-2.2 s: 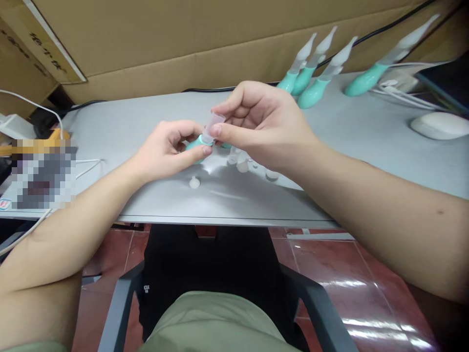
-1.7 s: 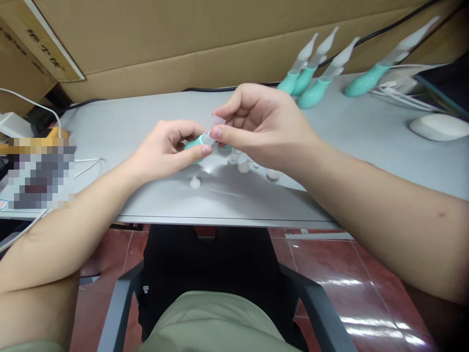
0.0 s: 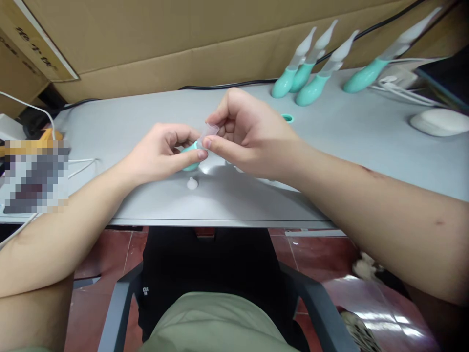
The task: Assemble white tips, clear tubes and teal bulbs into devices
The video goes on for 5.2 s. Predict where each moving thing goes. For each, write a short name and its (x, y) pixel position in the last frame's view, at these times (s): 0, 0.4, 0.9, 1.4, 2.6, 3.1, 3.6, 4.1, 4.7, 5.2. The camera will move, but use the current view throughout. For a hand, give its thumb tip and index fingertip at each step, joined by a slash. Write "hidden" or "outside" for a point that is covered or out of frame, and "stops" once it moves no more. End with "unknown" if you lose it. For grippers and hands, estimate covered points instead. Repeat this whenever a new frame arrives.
clear tube: (208, 135) (208, 138) (209, 139) (208, 142) stops
left hand: (218, 160)/(205, 156) (215, 159)/(206, 157) (210, 159)/(207, 158) (207, 161)/(206, 161) (204, 167)/(201, 165) (204, 167)/(204, 163) (209, 170)/(206, 164) (210, 172)/(207, 166) (220, 174)/(204, 163) (218, 173)/(208, 164)
right hand: (187, 143)/(215, 128) (191, 150)/(215, 131) (194, 151)/(216, 131) (193, 155)/(215, 135) (195, 157)/(211, 142) (190, 155)/(212, 142) (189, 160)/(211, 145) (189, 159)/(210, 144) (196, 155)/(215, 142) (193, 155)/(212, 143)

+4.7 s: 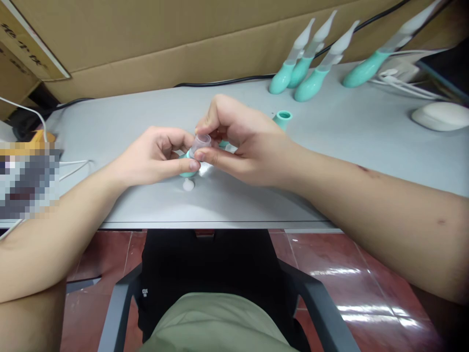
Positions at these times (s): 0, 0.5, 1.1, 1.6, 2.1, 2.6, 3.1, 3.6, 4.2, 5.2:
left hand: (214, 175)/(198, 163) (211, 175)/(202, 164) (201, 178)/(202, 173) (199, 178)/(204, 172) (200, 178)/(202, 173) (204, 179)/(204, 174) (204, 179)/(204, 174) (204, 179)/(203, 175) (205, 177)/(205, 173) (202, 176)/(205, 173)
right hand: (188, 156)/(208, 141) (186, 156)/(205, 142) (190, 150)/(197, 143) (187, 153)/(200, 145) (195, 156)/(199, 149) (196, 158)/(201, 147) (186, 165)/(201, 147) (195, 163)/(202, 148) stops

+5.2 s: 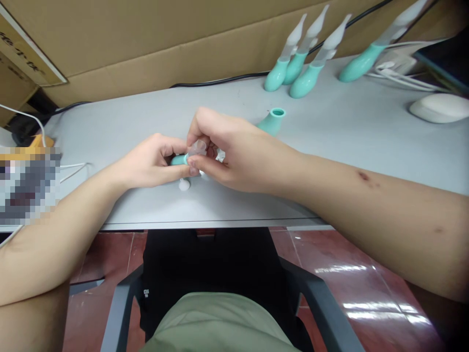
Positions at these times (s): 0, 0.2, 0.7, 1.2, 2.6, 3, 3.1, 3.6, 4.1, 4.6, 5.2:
left hand: (196, 175)/(199, 172) (197, 174)/(200, 173) (195, 174)/(197, 172) (202, 173)/(197, 171) (203, 180)/(195, 165) (204, 177)/(194, 167) (205, 175)/(194, 167) (202, 175)/(195, 167) (200, 174)/(195, 165) (203, 171)/(196, 164) (201, 170)/(195, 162)
right hand: (192, 161)/(193, 149) (191, 161)/(193, 147) (190, 162)/(194, 148) (189, 160)/(195, 146) (189, 158)/(198, 143) (185, 160)/(207, 143) (185, 158)/(205, 143) (193, 153)/(199, 140) (193, 152)/(198, 137) (185, 151)/(203, 140) (196, 146)/(205, 143)

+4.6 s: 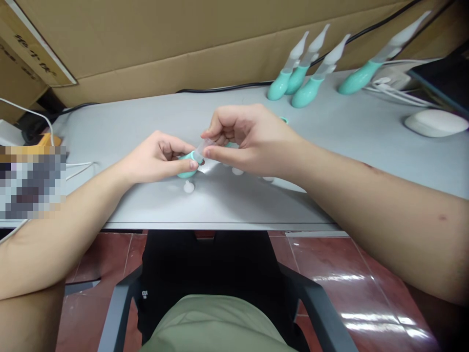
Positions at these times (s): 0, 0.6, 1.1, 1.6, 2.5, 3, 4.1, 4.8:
clear tube: (204, 149) (203, 151) (203, 152) (201, 152) (200, 156) (198, 165) (193, 142) (194, 143)
left hand: (211, 174)/(203, 167) (209, 173)/(202, 165) (210, 176)/(199, 164) (210, 174)/(197, 160) (211, 174)/(197, 158) (204, 182)/(199, 167) (198, 160)/(203, 157) (202, 168)/(201, 158)
right hand: (193, 154)/(211, 145) (204, 150)/(213, 147) (205, 152)/(215, 154) (204, 152)/(217, 156) (201, 162)/(217, 161) (206, 168)/(214, 169) (205, 141)/(206, 152) (210, 143)/(206, 151)

